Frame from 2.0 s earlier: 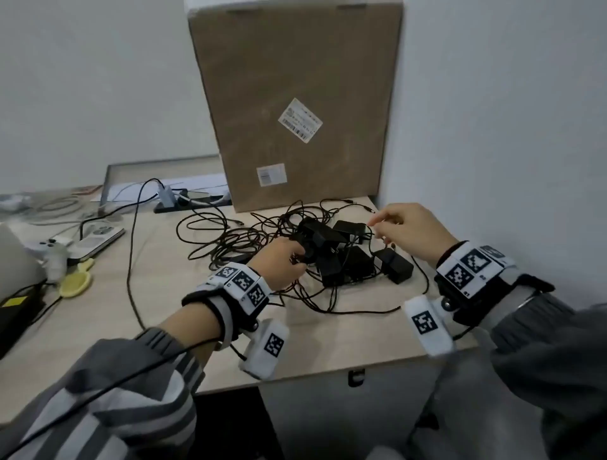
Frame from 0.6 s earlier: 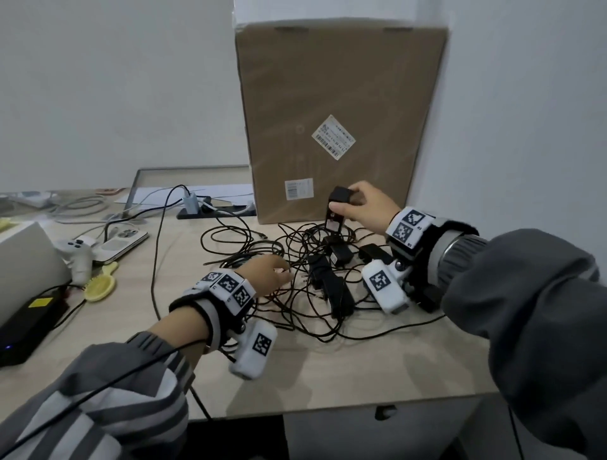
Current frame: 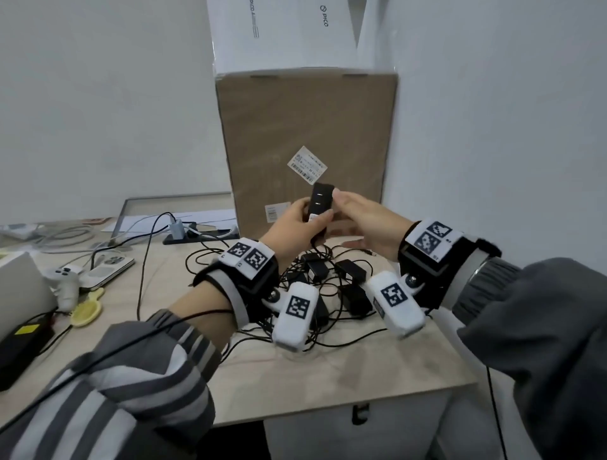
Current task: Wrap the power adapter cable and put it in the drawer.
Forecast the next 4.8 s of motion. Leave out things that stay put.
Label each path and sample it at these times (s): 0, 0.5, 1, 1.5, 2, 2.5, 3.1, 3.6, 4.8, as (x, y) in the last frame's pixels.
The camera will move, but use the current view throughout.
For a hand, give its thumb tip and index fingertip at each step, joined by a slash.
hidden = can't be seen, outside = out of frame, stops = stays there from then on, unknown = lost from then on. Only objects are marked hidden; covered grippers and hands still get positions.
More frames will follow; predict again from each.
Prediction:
black power adapter with cable: (320, 203) (297, 223) (333, 290) (330, 283) (327, 277) (326, 273) (303, 223) (326, 291) (302, 225)
left hand: (331, 211)/(323, 206) (312, 218)/(291, 209) (346, 276)/(338, 288) (340, 301)/(326, 281) (334, 284)/(325, 276) (332, 268)/(338, 269) (289, 211)/(304, 219) (339, 257)/(338, 279) (271, 216)/(298, 225)
right hand: (332, 188)/(323, 201) (356, 223)/(350, 237) (353, 248)/(356, 257) (340, 255)/(341, 268) (340, 263)/(326, 262) (339, 270)/(338, 267) (333, 267)/(335, 284) (340, 258)/(345, 266) (326, 274)/(321, 290)

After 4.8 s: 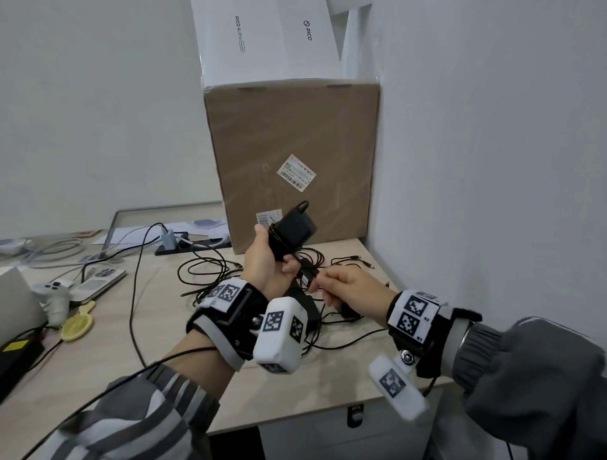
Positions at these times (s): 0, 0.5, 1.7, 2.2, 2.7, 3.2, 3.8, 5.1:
black power adapter with cable: (291, 230) (316, 311) (300, 260) (309, 305) (315, 306) (277, 235) (306, 311) (341, 295)
left hand: (261, 223)/(288, 231) (319, 272)/(313, 300) (282, 232)/(301, 245) (313, 262)/(308, 286) (307, 264)/(300, 284) (245, 226)/(276, 234) (313, 272)/(299, 296) (320, 272)/(344, 291)
right hand: (316, 277)/(312, 293) (328, 279)/(333, 293) (313, 293)/(334, 312) (323, 255)/(329, 273) (316, 268)/(321, 284) (314, 295)/(298, 293) (318, 279)/(328, 291) (331, 312)/(337, 286)

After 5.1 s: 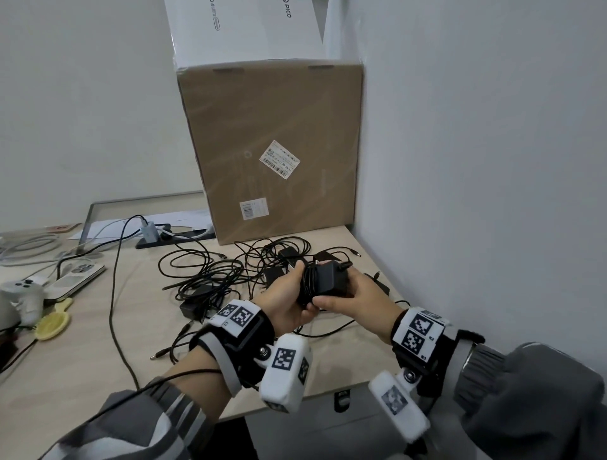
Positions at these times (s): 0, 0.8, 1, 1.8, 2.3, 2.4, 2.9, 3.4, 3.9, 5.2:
black power adapter with cable: (324, 282) (363, 295) (363, 311) (268, 393) (235, 400) (234, 402) (248, 431) (266, 431) (313, 450) (375, 416)
white desk drawer with black lock: (341, 406) (341, 406) (341, 406) (341, 406) (342, 406) (343, 408) outside outside outside outside
left hand: (302, 260)/(327, 278) (361, 270)/(385, 285) (365, 284)/(382, 302) (258, 357)/(277, 377) (224, 365)/(244, 384) (221, 367)/(242, 387) (237, 388)/(258, 419) (257, 404)/(276, 421) (309, 426)/(319, 439) (362, 407)/(365, 420)
right hand: (314, 300)/(320, 273) (356, 296)/(359, 281) (356, 313)/(356, 298) (336, 405)/(348, 425) (340, 399)/(350, 416) (342, 401)/(352, 417) outside outside/(381, 453) outside (389, 420)/(380, 423)

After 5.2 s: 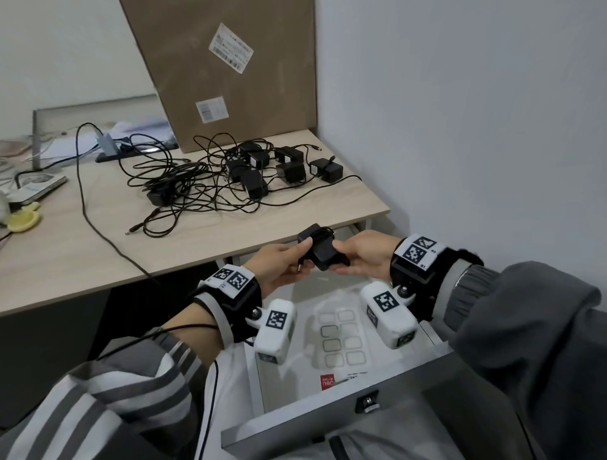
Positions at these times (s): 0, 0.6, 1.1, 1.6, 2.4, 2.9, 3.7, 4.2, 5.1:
black power adapter with cable: (322, 247) (312, 267) (318, 267) (318, 279) (334, 267) (329, 268) (335, 257) stops
left hand: (311, 239)/(315, 255) (325, 243)/(322, 262) (313, 244)/(327, 257) (328, 246)/(327, 270) (334, 257)/(334, 265) (334, 261)/(328, 272) (322, 259)/(328, 268) (315, 245)/(320, 248) (300, 173)/(306, 161)
right hand: (331, 245)/(327, 252) (324, 256)/(323, 262) (329, 249)/(325, 255) (322, 267)/(322, 263) (345, 258)/(345, 259) (353, 241)/(353, 244) (365, 231)/(356, 229) (327, 225)/(324, 226) (311, 170)/(323, 156)

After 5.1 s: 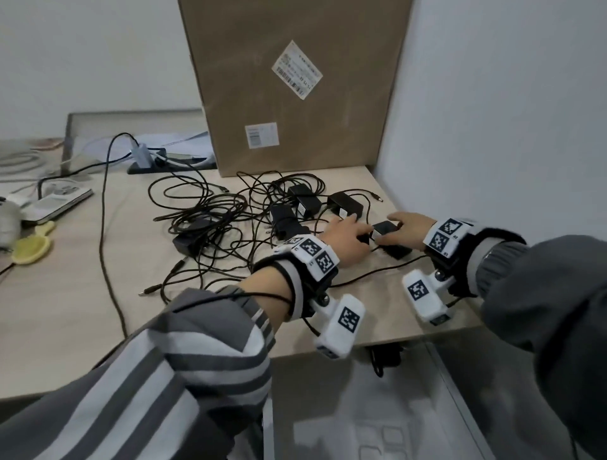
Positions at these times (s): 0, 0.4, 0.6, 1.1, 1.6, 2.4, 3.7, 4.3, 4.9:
black power adapter with cable: (391, 239) (376, 246) (358, 248) (412, 190) (451, 8) (306, 108) (237, 98) (288, 145) (292, 139)
tangle of black adapters and cables: (256, 223) (255, 225) (245, 227) (216, 225) (224, 227) (233, 229) stops
left hand: (364, 248)/(371, 228) (335, 265)/(341, 233) (303, 271)/(307, 236) (264, 271)/(264, 237) (280, 246)/(269, 245) (319, 89)/(322, 96) (248, 91)/(245, 106) (293, 141)/(273, 113) (286, 124)/(283, 136)
right hand: (377, 241)/(391, 220) (363, 254)/(379, 222) (343, 253)/(364, 218) (408, 188)/(422, 173) outside (340, 131)/(338, 87) (314, 7)/(312, 14) (318, 65)/(326, 90) (338, 84)/(340, 120)

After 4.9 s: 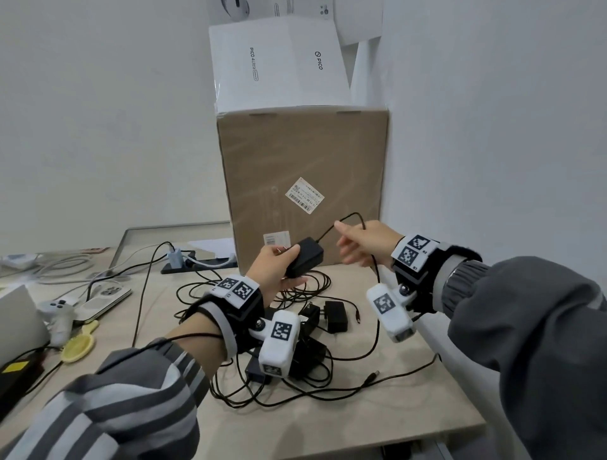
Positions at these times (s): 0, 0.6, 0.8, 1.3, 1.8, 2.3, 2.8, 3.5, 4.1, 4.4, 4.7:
black power adapter with cable: (303, 257) (345, 301) (341, 304) (340, 306) (344, 296) (343, 300) (336, 290) (329, 286) (336, 297) (338, 287) (317, 268)
left hand: (299, 247)/(296, 252) (338, 305)/(344, 278) (336, 306)/(334, 298) (336, 310)/(338, 284) (341, 298)/(340, 271) (339, 299)/(344, 266) (330, 290)/(335, 264) (324, 291)/(328, 263) (333, 302)/(334, 261) (331, 287)/(336, 255) (316, 271)/(317, 253)
right hand: (335, 222)/(338, 244) (347, 259)/(336, 255) (345, 261)/(343, 260) (340, 269)/(335, 268) (340, 263)/(334, 264) (343, 264)/(337, 267) (335, 268)/(329, 270) (339, 256)/(352, 273) (338, 274)/(336, 274) (336, 265)/(332, 262) (329, 265)/(319, 257)

